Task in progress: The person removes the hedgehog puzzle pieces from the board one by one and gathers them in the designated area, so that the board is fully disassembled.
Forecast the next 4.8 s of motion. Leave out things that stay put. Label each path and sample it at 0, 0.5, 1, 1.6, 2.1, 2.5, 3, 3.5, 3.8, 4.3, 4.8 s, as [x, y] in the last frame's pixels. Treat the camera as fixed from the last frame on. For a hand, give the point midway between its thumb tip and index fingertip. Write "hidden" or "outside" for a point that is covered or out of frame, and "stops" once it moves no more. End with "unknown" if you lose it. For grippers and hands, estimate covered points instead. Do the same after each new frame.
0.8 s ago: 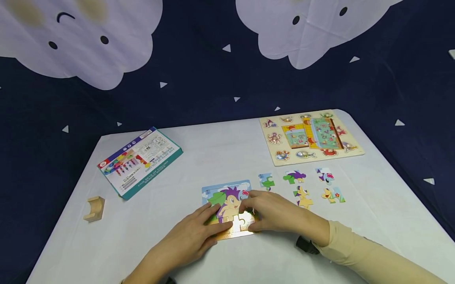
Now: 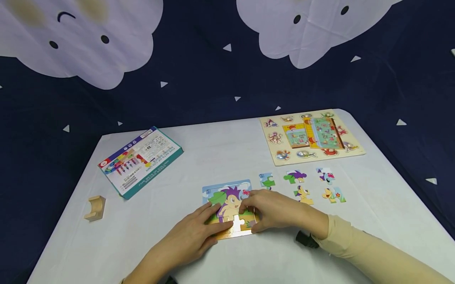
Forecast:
yellow and green corner puzzle piece: [247, 219] [249, 219] [264, 216] [305, 203] [331, 204] [342, 216] stops
right hand: [247, 225] [248, 223] [265, 218] [304, 205] [328, 206] [340, 217] [344, 222] [343, 221] [344, 220] [343, 221] [342, 217]

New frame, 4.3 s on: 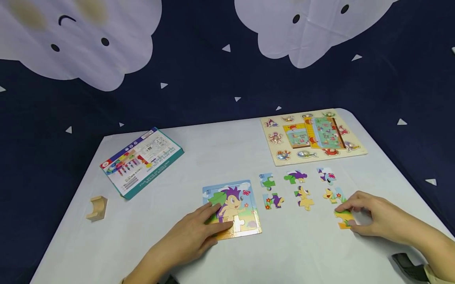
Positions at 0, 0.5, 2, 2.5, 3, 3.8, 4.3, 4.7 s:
left hand: [226, 233] [226, 233] [212, 233] stops
right hand: [344, 221] [343, 218] [253, 210] [239, 219] [237, 224] [233, 230] stops

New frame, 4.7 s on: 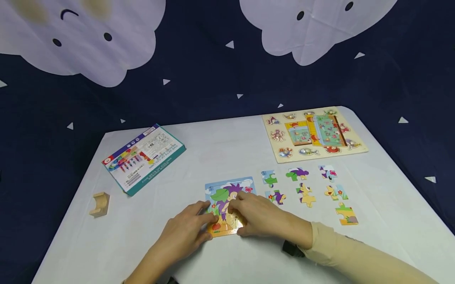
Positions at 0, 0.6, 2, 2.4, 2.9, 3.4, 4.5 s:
hedgehog feet puzzle piece: [234, 222] [234, 222] [234, 221] [234, 220] [235, 220] [235, 220] [265, 206]
right hand: [235, 225] [236, 225] [235, 225] [234, 226] [235, 225] [236, 223] [265, 209]

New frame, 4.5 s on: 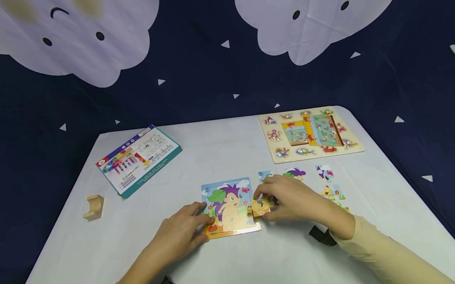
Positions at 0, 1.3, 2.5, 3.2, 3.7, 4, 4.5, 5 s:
hedgehog feet puzzle piece: [262, 207] [314, 216] stops
left hand: [212, 233] [212, 233] [211, 232] [212, 233] [212, 231] [211, 230] [207, 219] [207, 222]
right hand: [262, 211] [311, 220] [315, 222] [317, 220] [291, 208] [267, 210] [234, 217] [221, 224]

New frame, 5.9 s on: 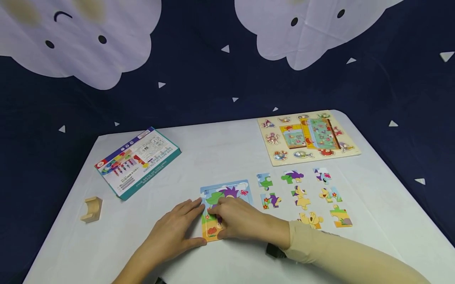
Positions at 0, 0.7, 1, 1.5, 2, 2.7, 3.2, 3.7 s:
corner puzzle piece with red apple: [213, 226] [212, 226] [213, 226] [214, 226] [225, 220] [258, 219] [274, 224] [277, 225]
right hand: [213, 227] [214, 231] [214, 231] [217, 229] [227, 224] [261, 222] [275, 227] [277, 228]

